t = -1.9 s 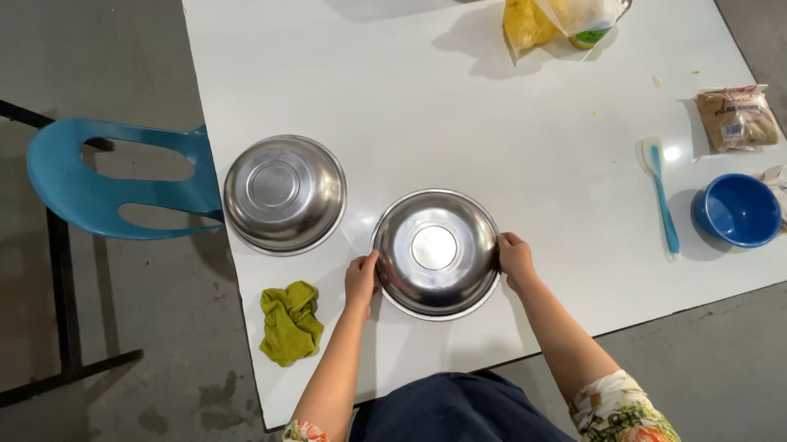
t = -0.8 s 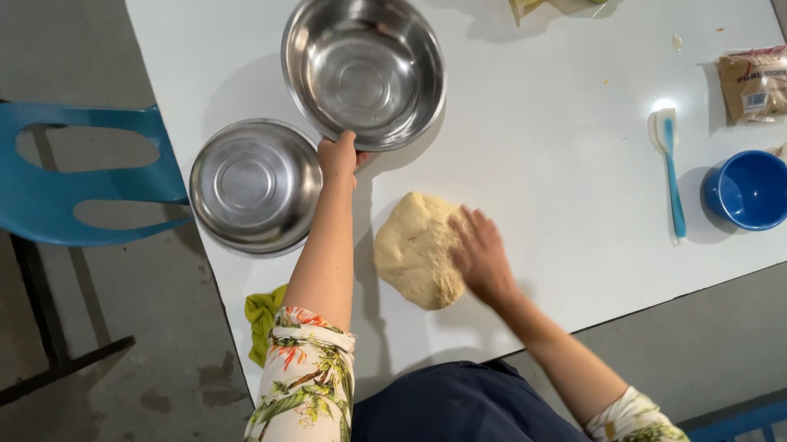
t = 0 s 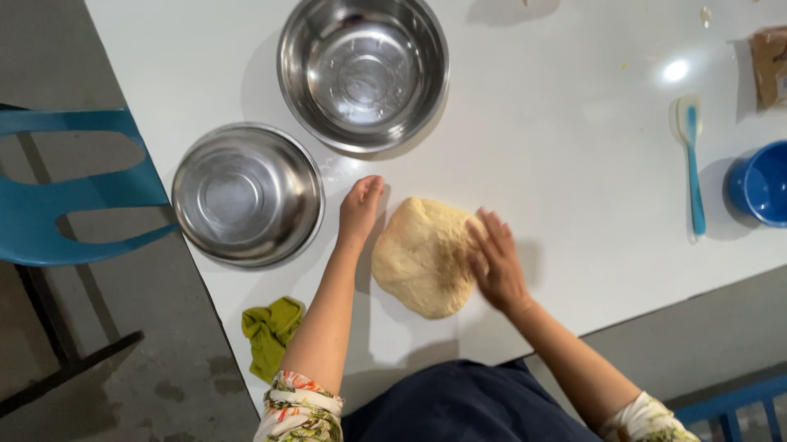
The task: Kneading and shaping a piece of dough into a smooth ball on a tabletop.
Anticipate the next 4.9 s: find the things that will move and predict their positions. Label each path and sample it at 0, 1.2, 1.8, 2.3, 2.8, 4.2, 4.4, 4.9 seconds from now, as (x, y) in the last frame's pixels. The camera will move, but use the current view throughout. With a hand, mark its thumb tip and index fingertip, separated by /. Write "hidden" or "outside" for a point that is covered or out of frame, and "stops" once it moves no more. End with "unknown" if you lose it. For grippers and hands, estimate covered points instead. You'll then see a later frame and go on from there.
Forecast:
pale yellow dough: (425, 257) (431, 254) (425, 266) (420, 268) (420, 258) (423, 279) (419, 281) (428, 267)
left hand: (377, 177)/(378, 179) (386, 237)/(383, 234) (412, 296)/(395, 272) (380, 282)/(375, 249) (436, 308)/(427, 270) (411, 360)/(415, 321) (402, 357)/(404, 325) (416, 284)/(404, 225)
right hand: (466, 254)/(468, 221) (490, 235)/(483, 228) (412, 308)/(426, 275) (477, 258)/(476, 233) (432, 293)/(435, 259) (454, 339)/(446, 306) (471, 338)/(458, 312) (433, 273)/(425, 212)

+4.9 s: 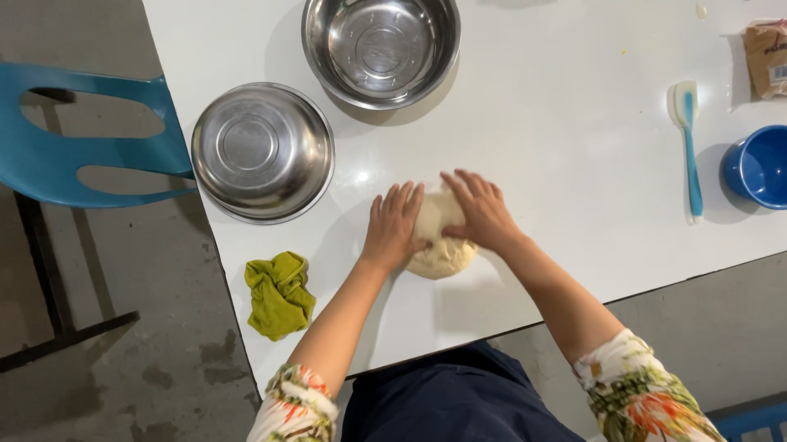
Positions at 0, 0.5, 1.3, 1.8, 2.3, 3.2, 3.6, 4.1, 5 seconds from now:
pale yellow dough: (440, 233) (444, 231) (440, 271) (466, 176) (450, 205) (434, 197) (441, 196) (449, 203) (467, 241)
left hand: (428, 249)/(421, 187) (421, 247)/(429, 208) (404, 256)/(410, 250) (348, 210)/(365, 206) (435, 179)/(413, 157) (450, 254)/(439, 216) (423, 236)/(436, 208) (428, 194)/(436, 170) (394, 229)/(428, 231)
right hand: (446, 237)/(442, 176) (464, 237)/(455, 204) (478, 244)/(474, 245) (448, 232)/(453, 197) (469, 159)/(469, 151) (460, 207)/(458, 194) (452, 195)/(459, 147) (461, 209)/(455, 174) (510, 213)/(482, 211)

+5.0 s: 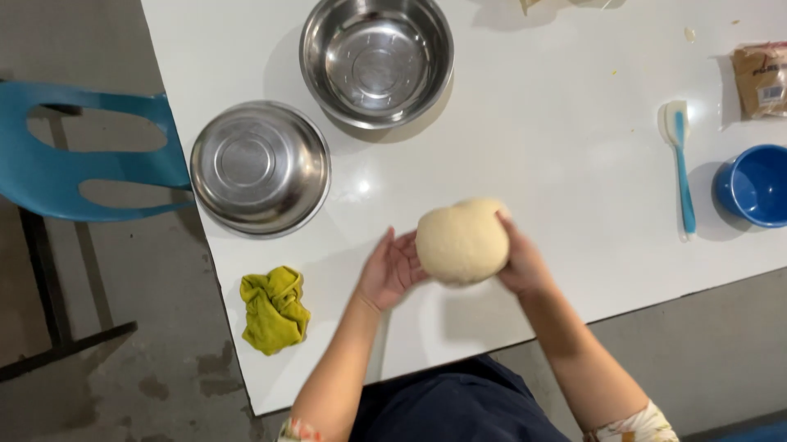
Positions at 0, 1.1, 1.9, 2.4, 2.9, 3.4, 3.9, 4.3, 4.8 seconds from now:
pale yellow dough: (462, 242) (455, 226) (444, 242) (450, 218) (453, 211) (449, 269) (514, 221) (494, 187) (447, 229)
left hand: (391, 229)/(424, 232) (439, 206)/(429, 197) (449, 304)/(436, 263) (420, 231)/(422, 203) (440, 203)/(445, 172) (419, 298)/(417, 282) (402, 216)/(441, 223) (348, 228)/(365, 220) (439, 218)/(412, 191)
right hand: (504, 214)/(477, 212) (452, 199)/(445, 179) (464, 292)/(460, 263) (490, 229)/(491, 203) (459, 206)/(455, 174) (505, 301)/(501, 286) (572, 195)/(542, 187) (480, 245)/(479, 227) (451, 218)/(457, 176)

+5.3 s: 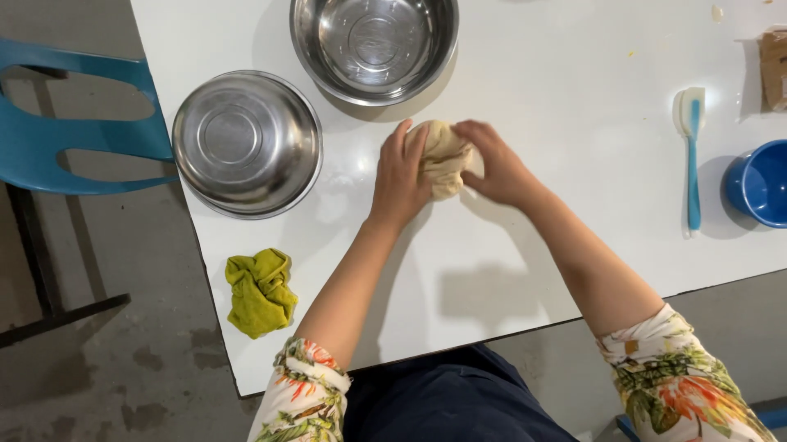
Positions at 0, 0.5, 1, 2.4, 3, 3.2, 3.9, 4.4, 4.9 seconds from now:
pale yellow dough: (440, 160) (432, 206) (437, 207) (611, 121) (452, 231) (457, 225) (438, 232) (440, 219) (446, 219)
left hand: (425, 170)/(427, 129) (429, 267)/(422, 230) (437, 227)/(403, 166) (341, 204)/(359, 194) (428, 227)/(414, 197) (454, 210)/(435, 179) (437, 280)/(436, 247) (432, 249)/(427, 229) (441, 236)/(441, 226)
right hand: (462, 175)/(455, 128) (459, 255)/(456, 222) (465, 187)/(465, 168) (563, 163)/(607, 157) (469, 248)/(467, 215) (456, 208)/(457, 177) (457, 282)/(454, 248) (469, 258)/(463, 227) (506, 266)/(510, 230)

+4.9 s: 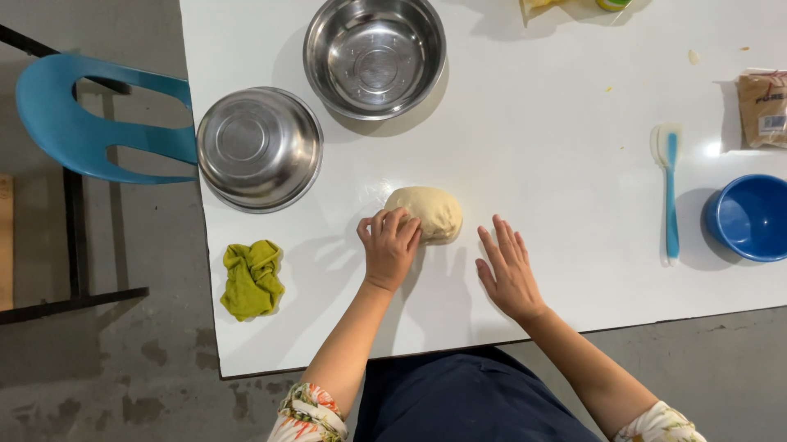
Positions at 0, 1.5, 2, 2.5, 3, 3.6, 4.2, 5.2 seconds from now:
pale yellow dough: (423, 215) (436, 215) (428, 216) (428, 216) (430, 224) (424, 214) (437, 198) (449, 245)
left hand: (417, 230)/(416, 220) (419, 221)/(414, 211) (228, 332)/(190, 321) (237, 261)/(235, 263) (431, 182)/(430, 173) (421, 211)/(417, 187) (421, 149)/(421, 160) (410, 228)/(427, 235)
right hand: (478, 262)/(481, 227) (481, 268)/(480, 242) (502, 249)/(503, 229) (492, 222)/(497, 202) (433, 195)/(429, 188) (426, 205)/(433, 183) (463, 125)/(443, 118) (482, 213)/(469, 217)

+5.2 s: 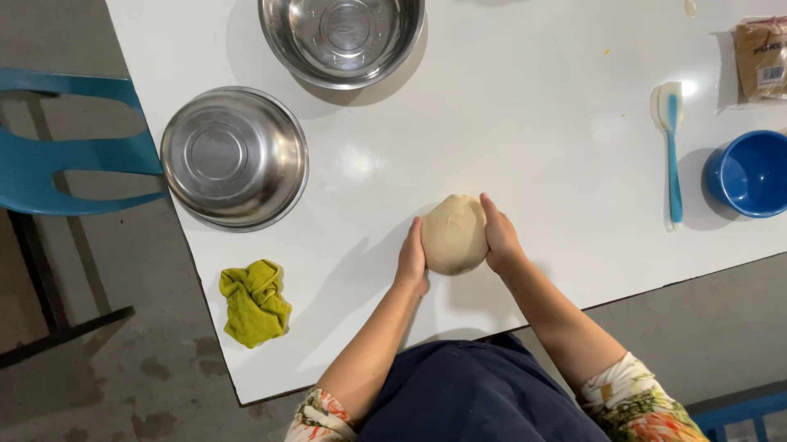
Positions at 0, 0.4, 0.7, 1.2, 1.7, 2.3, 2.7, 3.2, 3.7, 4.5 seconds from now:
pale yellow dough: (454, 235) (525, 159) (578, 88) (447, 227) (453, 239) (455, 244) (443, 181) (452, 168) (455, 211) (458, 217)
left hand: (412, 223)/(428, 225) (369, 206)/(386, 207) (332, 213)/(353, 208) (400, 201)/(404, 197) (427, 176)/(432, 186) (468, 248)/(451, 218) (431, 117)/(402, 93) (439, 135)/(439, 139) (447, 251)/(442, 243) (400, 203)/(404, 194)
right hand: (486, 199)/(471, 202) (519, 141)/(535, 136) (488, 171)/(520, 162) (465, 286)/(457, 242) (450, 177)/(444, 186) (460, 251)/(458, 222) (440, 122)/(455, 93) (464, 130)/(453, 131) (497, 244)/(492, 234) (516, 203)/(509, 190)

